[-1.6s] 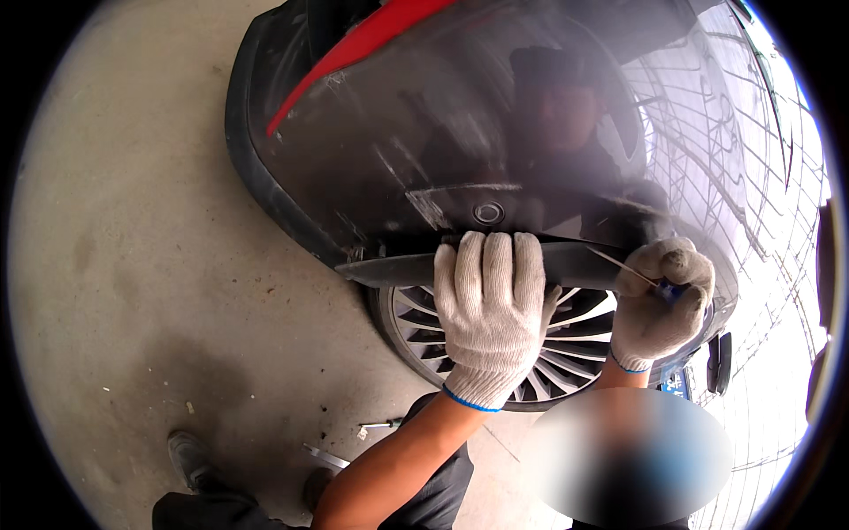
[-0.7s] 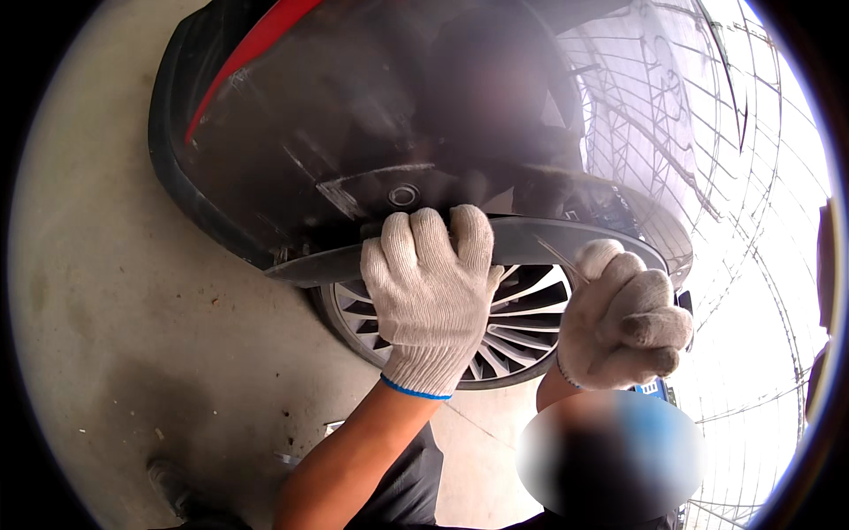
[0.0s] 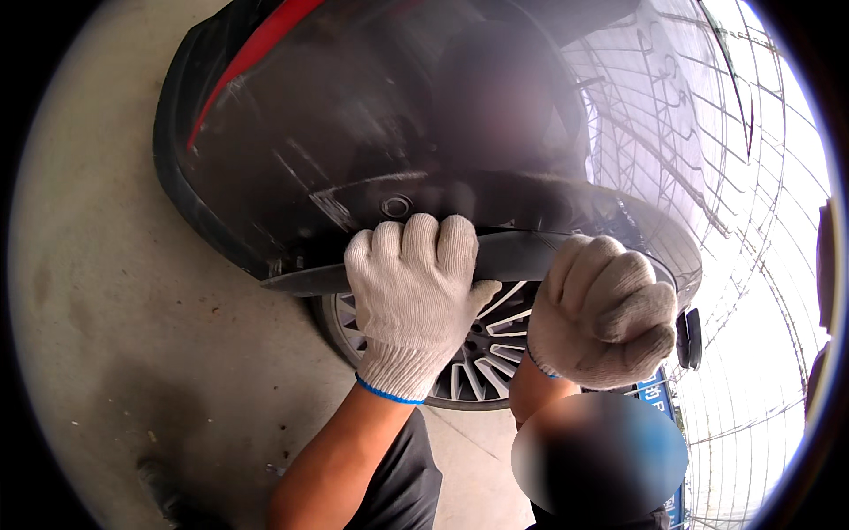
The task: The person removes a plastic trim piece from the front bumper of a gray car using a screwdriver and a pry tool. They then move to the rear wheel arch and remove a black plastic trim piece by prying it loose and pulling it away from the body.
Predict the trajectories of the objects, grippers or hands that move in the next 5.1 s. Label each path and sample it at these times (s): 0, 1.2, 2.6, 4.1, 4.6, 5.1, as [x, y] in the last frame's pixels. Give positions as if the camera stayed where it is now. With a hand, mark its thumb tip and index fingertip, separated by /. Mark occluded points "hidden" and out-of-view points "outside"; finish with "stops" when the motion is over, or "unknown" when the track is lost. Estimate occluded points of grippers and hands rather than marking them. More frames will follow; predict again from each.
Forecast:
black plastic wheel arch trim: [528, 254] [536, 247] [557, 257] [611, 269] [597, 259] [616, 272]
small blue-handled screwdriver: hidden [545, 224] [583, 261] hidden hidden [715, 347]
left hand: [479, 280]/[454, 240] [484, 276]/[461, 225] [489, 287]/[462, 238] [461, 277]/[476, 231] [497, 269]/[519, 208] [518, 290]/[546, 239]
right hand: [677, 347]/[607, 340] [703, 295]/[624, 305] [716, 263]/[668, 295] [504, 274]/[514, 251] [562, 314]/[585, 270] [696, 349]/[712, 342]

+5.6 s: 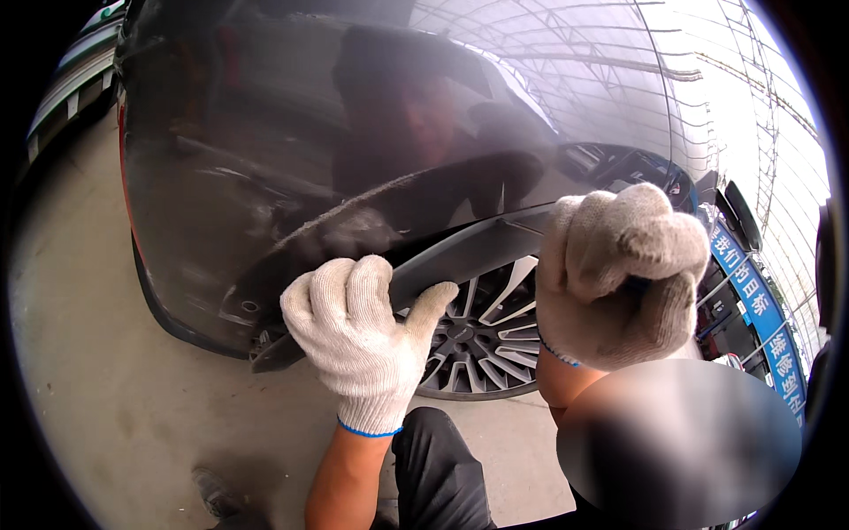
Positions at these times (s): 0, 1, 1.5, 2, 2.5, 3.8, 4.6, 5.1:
black plastic wheel arch trim: [511, 235] [497, 241] [581, 212] [609, 214] [591, 216] [558, 197] [600, 207] [599, 202]
small blue-handled screwdriver: [637, 285] [599, 253] [572, 232] [608, 252] hidden [419, 510] [456, 515] [498, 518]
flat metal pry tool: hidden hidden hidden hidden hidden hidden [414, 309] [477, 246]
left hand: [444, 283]/[386, 269] [434, 285]/[390, 277] [409, 288]/[383, 276] [401, 303]/[392, 299] [417, 300]/[383, 304] [427, 267]/[452, 197] [450, 288]/[440, 206] [450, 288]/[435, 192]
right hand: [642, 301]/[619, 286] [683, 236]/[608, 257] [440, 285]/[421, 253] [462, 298]/[450, 258] [498, 370]/[490, 348] [381, 510]/[380, 508] [439, 362]/[413, 378] [477, 265]/[443, 277]

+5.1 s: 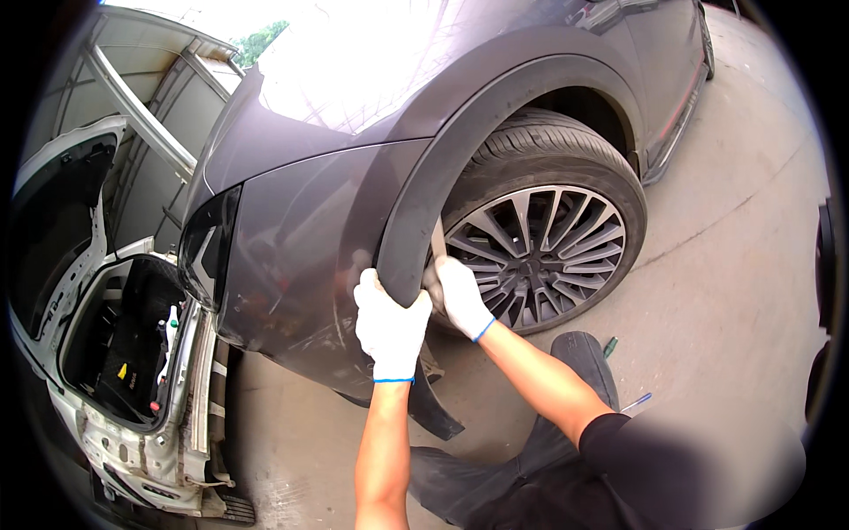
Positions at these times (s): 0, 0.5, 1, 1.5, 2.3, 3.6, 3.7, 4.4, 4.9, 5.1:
black plastic wheel arch trim: [459, 138] [453, 141] [449, 146] [451, 145] [441, 163] [438, 161] [436, 166] [427, 202] [358, 192] [437, 151]
flat metal pry tool: [439, 244] [446, 230] [451, 221] [442, 235] hidden [399, 260] [444, 273] [577, 313] [628, 418] [628, 418]
left hand: [421, 295]/[369, 273] [416, 292]/[366, 268] [404, 298]/[369, 271] [408, 274]/[374, 262] [420, 275]/[394, 264] [410, 259]/[384, 257] [412, 262]/[386, 258] [406, 254]/[378, 243] [367, 267]/[320, 257] [407, 266]/[382, 259]
right hand: [437, 261]/[429, 283] [434, 238]/[423, 265] [436, 226]/[427, 259] [434, 244]/[425, 267] [453, 230]/[443, 260] [443, 228]/[444, 266] [443, 228]/[449, 269] [588, 335]/[592, 339] [643, 386]/[652, 386] [650, 360]/[654, 358]

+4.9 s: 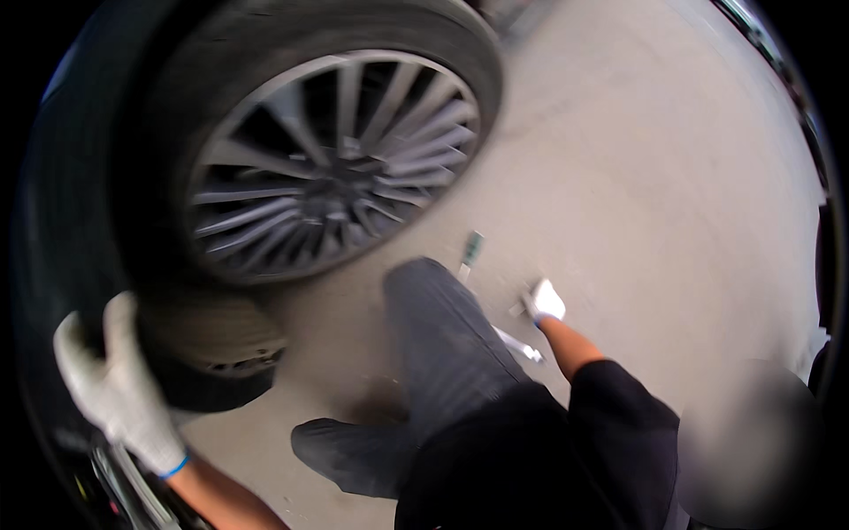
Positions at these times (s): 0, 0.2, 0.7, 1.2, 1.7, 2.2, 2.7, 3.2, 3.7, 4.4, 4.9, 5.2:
black plastic wheel arch trim: [73, 199] [142, 80] [113, 98] [106, 161] [111, 207] [106, 218] [99, 215] [75, 176] [114, 88] [115, 62] [104, 74] [138, 77]
small blue-handled screwdriver: hidden hidden hidden hidden hidden [45, 208] [59, 255] hidden hidden [552, 334] [560, 350] hidden
flat metal pry tool: [517, 344] [517, 344] [517, 344] [517, 344] [517, 344] [517, 344] [517, 344] [517, 344] [517, 344] [517, 344] [517, 347] [515, 284]
left hand: [112, 309]/[71, 318] [152, 285]/[117, 294] [160, 283]/[126, 296] [160, 279]/[128, 295] [163, 278]/[128, 291] [158, 276]/[127, 292] [159, 273]/[132, 288] [153, 277]/[120, 290] [154, 280]/[101, 278] [111, 238]/[46, 240] [116, 241]/[47, 261] [144, 246]/[72, 246]
right hand: [527, 293]/[537, 291] [531, 267]/[535, 263] unknown

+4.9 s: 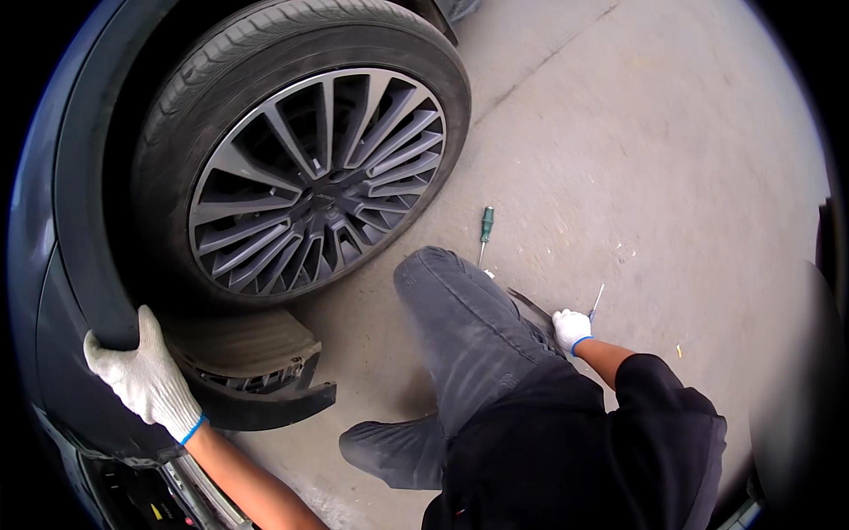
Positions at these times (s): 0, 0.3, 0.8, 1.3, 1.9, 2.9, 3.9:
black plastic wheel arch trim: [80, 199] [103, 193] [107, 174] [108, 172] [100, 175] [89, 198] [90, 204]
flat metal pry tool: [539, 311] [504, 243] [207, 238] [157, 246] [166, 253] stops
left hand: [132, 306]/[88, 335] [152, 304]/[103, 320] [159, 291]/[112, 299] [162, 292]/[115, 298] [156, 292]/[113, 300] [152, 320]/[112, 309] [156, 320]/[120, 302]
right hand: [557, 324]/[561, 320] [523, 284]/[528, 277] [249, 264]/[257, 254] [174, 258]/[186, 274] [185, 255]/[196, 273] [181, 239]/[201, 266] [181, 235]/[207, 264]

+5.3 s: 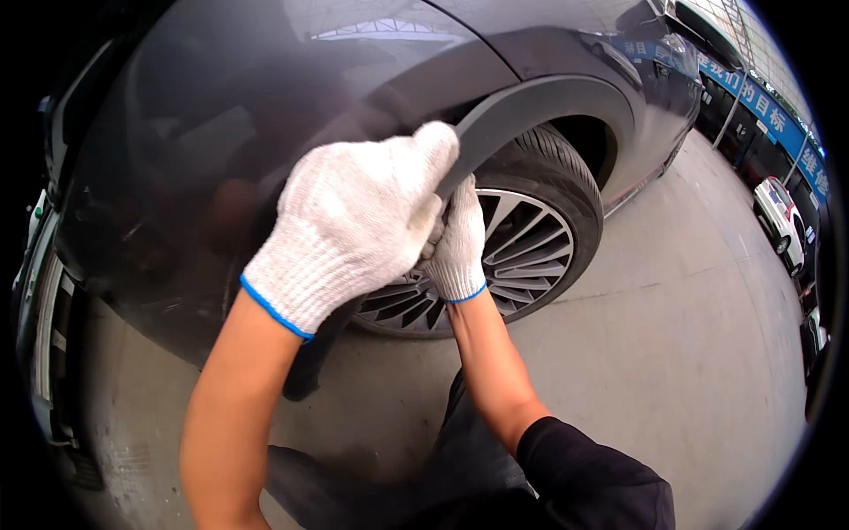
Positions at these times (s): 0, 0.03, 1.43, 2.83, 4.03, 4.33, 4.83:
black plastic wheel arch trim: [515, 106] [515, 108] [529, 107] [397, 217] [546, 101] [551, 96] [554, 96]
left hand: [418, 196]/[427, 150] [417, 196]/[428, 151] [423, 210]/[435, 159] [445, 428]/[440, 408] [430, 229]/[438, 183] [436, 229]/[444, 184] [438, 230]/[445, 193]
right hand: [468, 167]/[441, 205] [469, 168]/[442, 207] [457, 189]/[420, 217] [456, 338]/[458, 350] [614, 105]/[598, 82] [609, 99]/[592, 80] [629, 78]/[612, 67]

